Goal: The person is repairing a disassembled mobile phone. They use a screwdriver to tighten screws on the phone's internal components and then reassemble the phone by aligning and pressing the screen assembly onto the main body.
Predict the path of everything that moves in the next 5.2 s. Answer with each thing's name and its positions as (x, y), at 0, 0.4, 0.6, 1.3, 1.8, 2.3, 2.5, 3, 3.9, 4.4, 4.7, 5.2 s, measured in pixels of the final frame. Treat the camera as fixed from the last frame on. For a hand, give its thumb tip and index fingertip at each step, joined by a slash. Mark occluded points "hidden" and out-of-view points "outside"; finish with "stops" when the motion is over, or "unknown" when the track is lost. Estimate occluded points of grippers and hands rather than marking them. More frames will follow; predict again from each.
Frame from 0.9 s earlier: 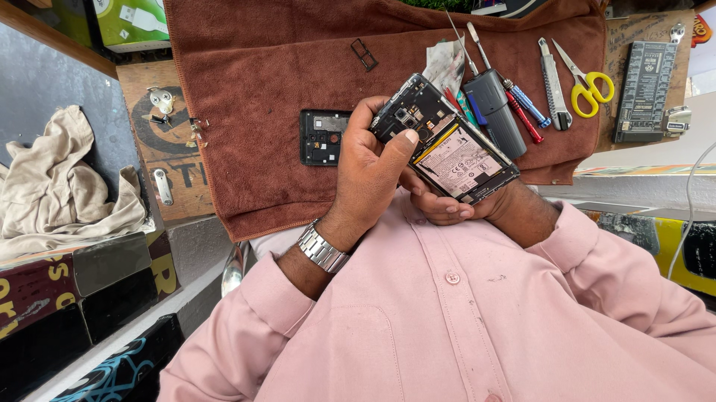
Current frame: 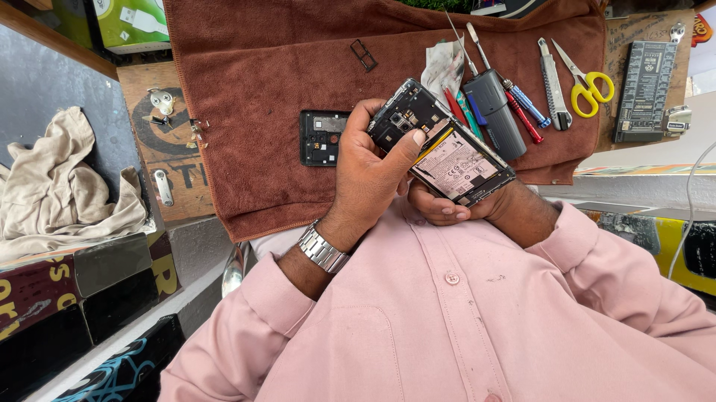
black smartphone body with screen: (442, 143) (442, 142) (442, 142) (441, 142) (441, 141) (441, 141) (438, 140) (387, 110) (352, 135) (352, 135) (351, 136) (352, 141)
black phone back cover: (327, 138) (327, 138) (327, 138) (327, 138) (327, 138) (327, 138) (327, 138) (327, 138) hidden hidden hidden (330, 120)
left hand: (418, 134)/(401, 115) (419, 134)/(404, 116) (411, 132)/(401, 113) (403, 133)/(399, 111) (403, 134)/(399, 110) (398, 137)/(398, 109) (391, 129)/(397, 109) (296, 166)/(285, 91) (297, 169)/(296, 100) (297, 169)/(296, 99) (297, 168)/(297, 101) (300, 167)/(301, 107)
right hand: (446, 129)/(411, 190) (450, 127)/(412, 191) (449, 124)/(409, 190) (449, 127)/(409, 189) (447, 127)/(409, 188) (447, 127)/(407, 188) (450, 127)/(404, 182) (406, 114)/(394, 98) (361, 134)/(346, 107) (349, 144)/(342, 105) (349, 145)/(342, 102) (352, 151)/(362, 116)

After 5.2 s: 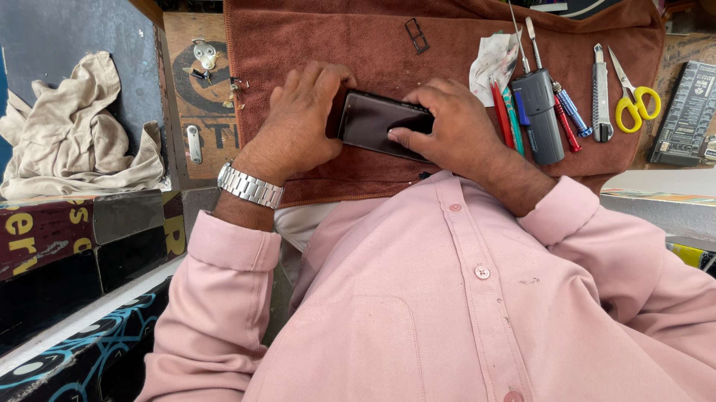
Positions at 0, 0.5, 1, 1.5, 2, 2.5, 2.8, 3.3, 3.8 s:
black smartphone body with screen: (394, 127) (393, 130) (395, 135) (402, 112) (408, 114) (406, 115) (415, 113) (434, 119) (444, 102)
black phone back cover: (387, 99) (395, 108) (399, 114) (410, 100) hidden hidden hidden hidden hidden
left hand: (336, 147)/(349, 85) (373, 113)/(372, 106) (375, 118)/(376, 109) (389, 112)/(390, 94) (399, 117)/(403, 102) (401, 115)/(403, 102) (404, 106)/(402, 94) (427, 118)/(428, 104) (420, 103)/(417, 91)
right hand: (392, 138)/(407, 104) (392, 144)/(408, 118) (406, 133)/(403, 125) (414, 123)/(419, 106) (414, 126)/(418, 109) (415, 118)/(421, 109) (424, 120)/(433, 96) (437, 126)/(446, 110) (457, 116)/(465, 89)

